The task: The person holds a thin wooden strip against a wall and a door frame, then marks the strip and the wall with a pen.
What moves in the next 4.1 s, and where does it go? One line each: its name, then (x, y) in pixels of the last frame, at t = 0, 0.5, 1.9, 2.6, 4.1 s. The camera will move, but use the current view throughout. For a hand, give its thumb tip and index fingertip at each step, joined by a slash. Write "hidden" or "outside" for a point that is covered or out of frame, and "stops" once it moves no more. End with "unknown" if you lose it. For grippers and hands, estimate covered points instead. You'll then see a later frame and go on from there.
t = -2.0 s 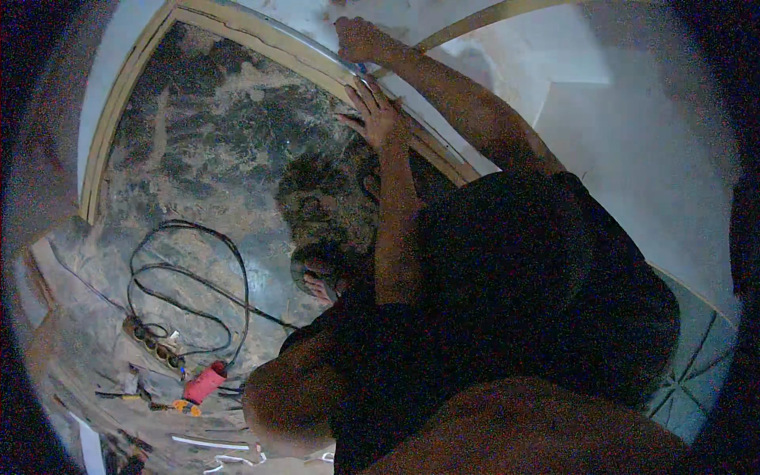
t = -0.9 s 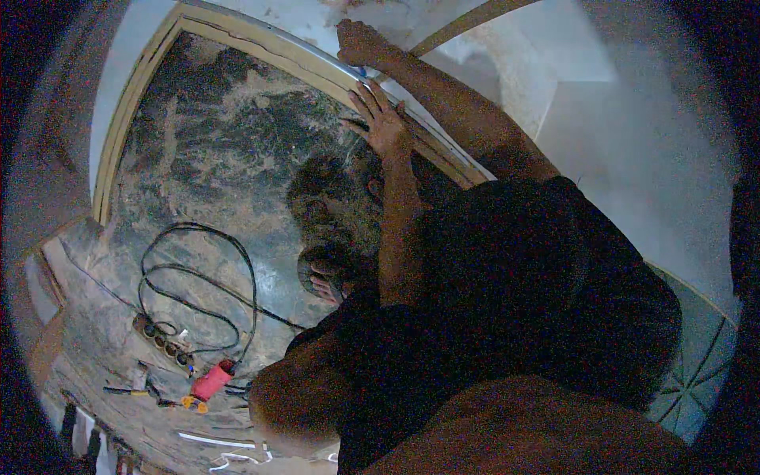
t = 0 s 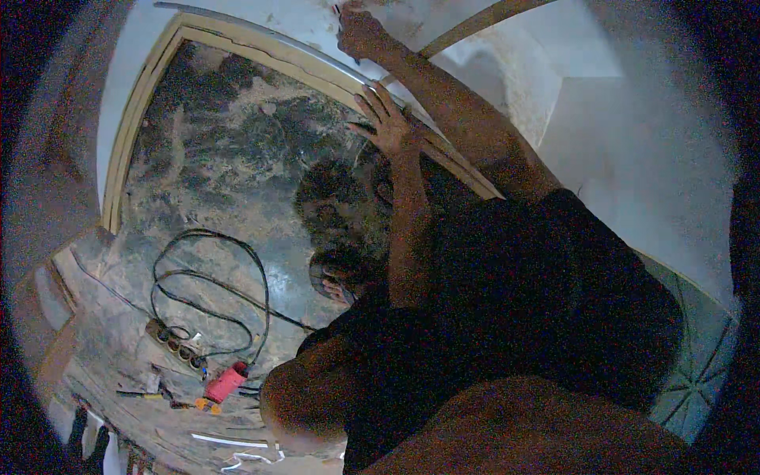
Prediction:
long thin silvery strip: (348, 70) (357, 64) (342, 68) (343, 67) (349, 91)
blue and white pen: (347, 34) (374, 50) (358, 53) (356, 53) (433, 151)
left hand: (401, 104)/(376, 84) (403, 100)/(378, 80) (397, 103)/(372, 82) (401, 105)/(374, 84) (370, 84)/(348, 96)
right hand: (339, 40)/(346, 28) (359, 45)/(368, 35) (351, 48)/(358, 35) (346, 47)/(358, 29) (432, 159)/(430, 138)

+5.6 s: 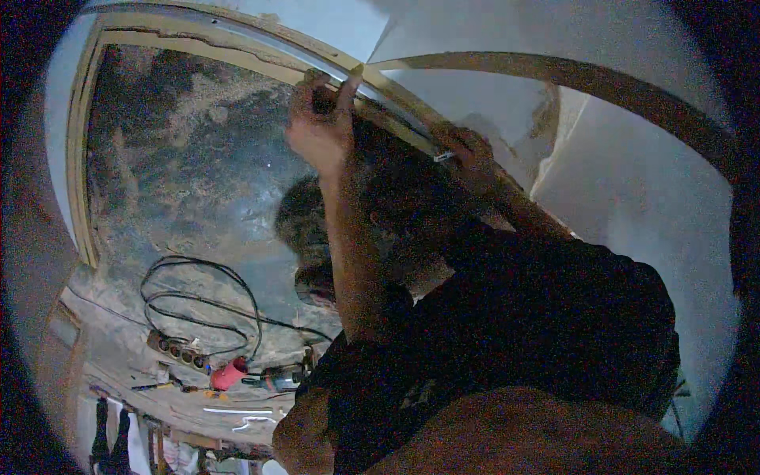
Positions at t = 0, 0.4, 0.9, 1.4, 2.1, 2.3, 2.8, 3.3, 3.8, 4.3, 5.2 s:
long thin silvery strip: (330, 70) (335, 67) (347, 72) (347, 69) (349, 72) (348, 68) stops
blue and white pen: (446, 156) (446, 153) (446, 142) (441, 137) (441, 141) (444, 140) (442, 140) (443, 143) (444, 140) (443, 141) (502, 98)
left hand: (354, 80)/(323, 78) (363, 78)/(320, 60) (402, 109)/(346, 62) (413, 109)/(349, 59) (415, 109)/(340, 72) (418, 108)/(349, 69) (415, 110)/(350, 71) (411, 107)/(351, 71) (416, 108)/(352, 69) (412, 107)/(352, 69) (420, 109)/(350, 69)
right hand: (438, 160)/(436, 132) (445, 152)/(440, 126) (448, 147)/(440, 122) (446, 143)/(435, 119) (444, 147)/(435, 122) (447, 146)/(437, 120) (447, 147)/(437, 121) (444, 148)/(439, 122) (441, 144)/(439, 122) (446, 146)/(439, 122) (534, 68)/(499, 66)

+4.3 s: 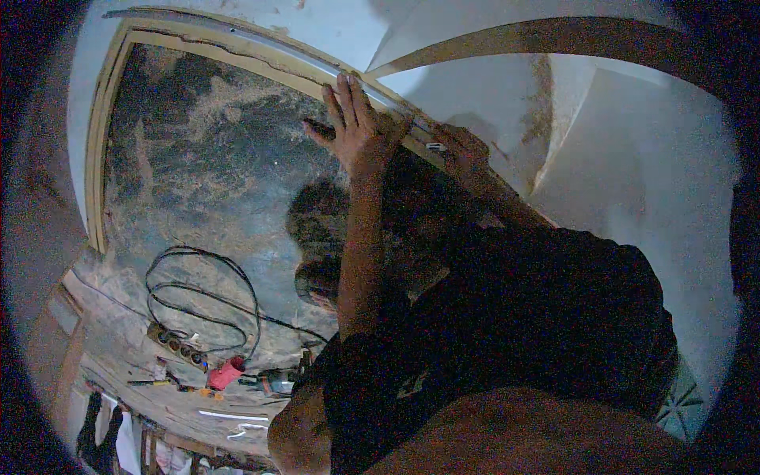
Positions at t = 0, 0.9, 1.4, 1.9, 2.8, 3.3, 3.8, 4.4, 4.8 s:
blue and white pen: (438, 147) (485, 99) (425, 99) (377, 84) (369, 74) stops
left hand: (407, 114)/(351, 79) (414, 116)/(350, 79) (408, 110)/(352, 76) (369, 106)/(348, 78) stops
right hand: (441, 152)/(434, 129) (512, 69)/(481, 69) (429, 104)/(427, 93) (381, 95)/(381, 76) (363, 81)/(372, 71) (366, 80)/(372, 70) stops

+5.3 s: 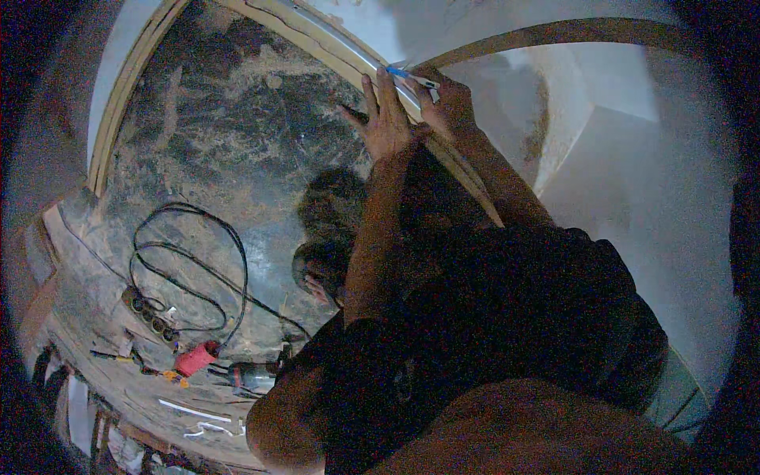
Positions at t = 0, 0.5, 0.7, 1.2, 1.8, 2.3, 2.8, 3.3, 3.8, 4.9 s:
blue and white pen: (411, 77) (416, 79) (423, 80) (431, 80) (438, 78) (439, 78) (441, 84) (446, 84) (451, 92) (456, 95)
left hand: (411, 106)/(384, 73) (417, 108)/(383, 74) (432, 118)/(384, 72) (441, 121)/(386, 73) (440, 122)/(387, 74) (437, 119)/(386, 74) (433, 115)/(384, 76) (404, 104)/(386, 75) (415, 106)/(384, 76) (401, 105)/(387, 76)
right hand: (411, 80)/(410, 73) (413, 83)/(414, 74) (420, 84)/(422, 75) (429, 83)/(431, 75) (437, 82)/(436, 75) (442, 79)/(438, 75) (439, 90)/(438, 80) (425, 95)/(428, 89) (432, 101)/(434, 95) (437, 104)/(440, 100)

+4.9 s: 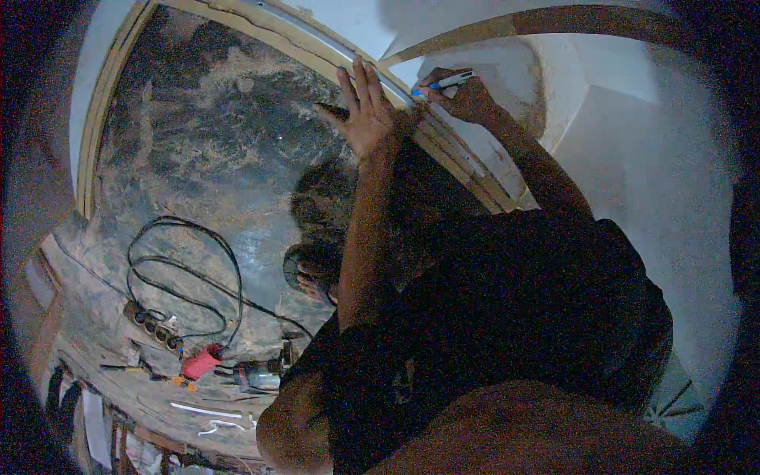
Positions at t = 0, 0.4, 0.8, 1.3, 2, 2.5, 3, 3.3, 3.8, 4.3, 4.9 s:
blue and white pen: (442, 83) (436, 81) (432, 78) (434, 82) (413, 81) (429, 86) (423, 89) (424, 89) (426, 88) (422, 88) (413, 91)
left hand: (383, 97)/(366, 68) (390, 98)/(365, 67) (387, 99)/(365, 67) (383, 97)/(365, 68) (410, 106)/(363, 67) (420, 110)/(366, 66) (415, 111)/(364, 64) (408, 102)/(365, 63) (393, 95)/(368, 63) (389, 93)/(368, 63) (379, 92)/(365, 63)
right hand: (422, 94)/(425, 88) (416, 90)/(417, 85) (412, 86)/(412, 81) (411, 89)/(411, 84) (392, 77)/(390, 71) (411, 84)/(408, 77) (404, 86)/(405, 76) (405, 87)/(404, 76) (407, 86)/(407, 75) (403, 86)/(402, 79) (397, 89)/(396, 78)

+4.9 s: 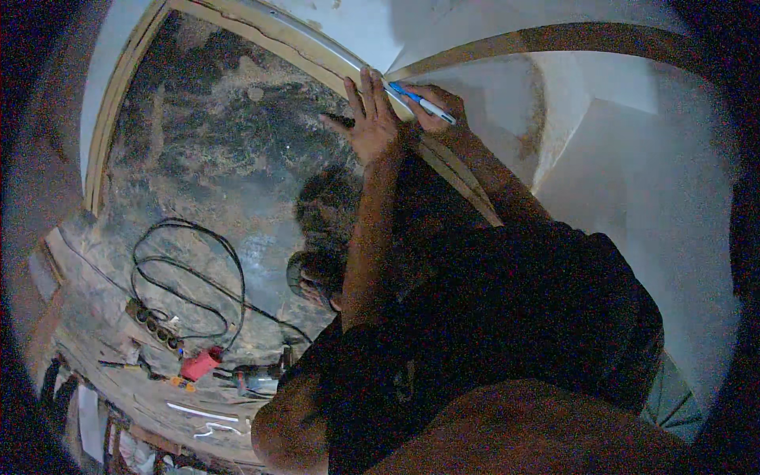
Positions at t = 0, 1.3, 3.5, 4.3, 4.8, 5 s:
long thin silvery strip: (360, 67) (364, 65) (361, 66) (347, 87) (328, 100) (315, 105)
blue and white pen: (420, 102) (412, 97) (402, 93) (442, 161) (435, 149) (442, 145)
left hand: (387, 102)/(375, 74) (388, 100)/(376, 73) (386, 101)/(369, 74) (389, 106)/(344, 87) (350, 109)/(307, 99) (323, 110)/(301, 106)
right hand: (405, 99)/(405, 89) (409, 92)/(399, 82) (397, 94)/(388, 74) (434, 162)/(435, 146) (424, 168)/(425, 150) (417, 173)/(417, 155)

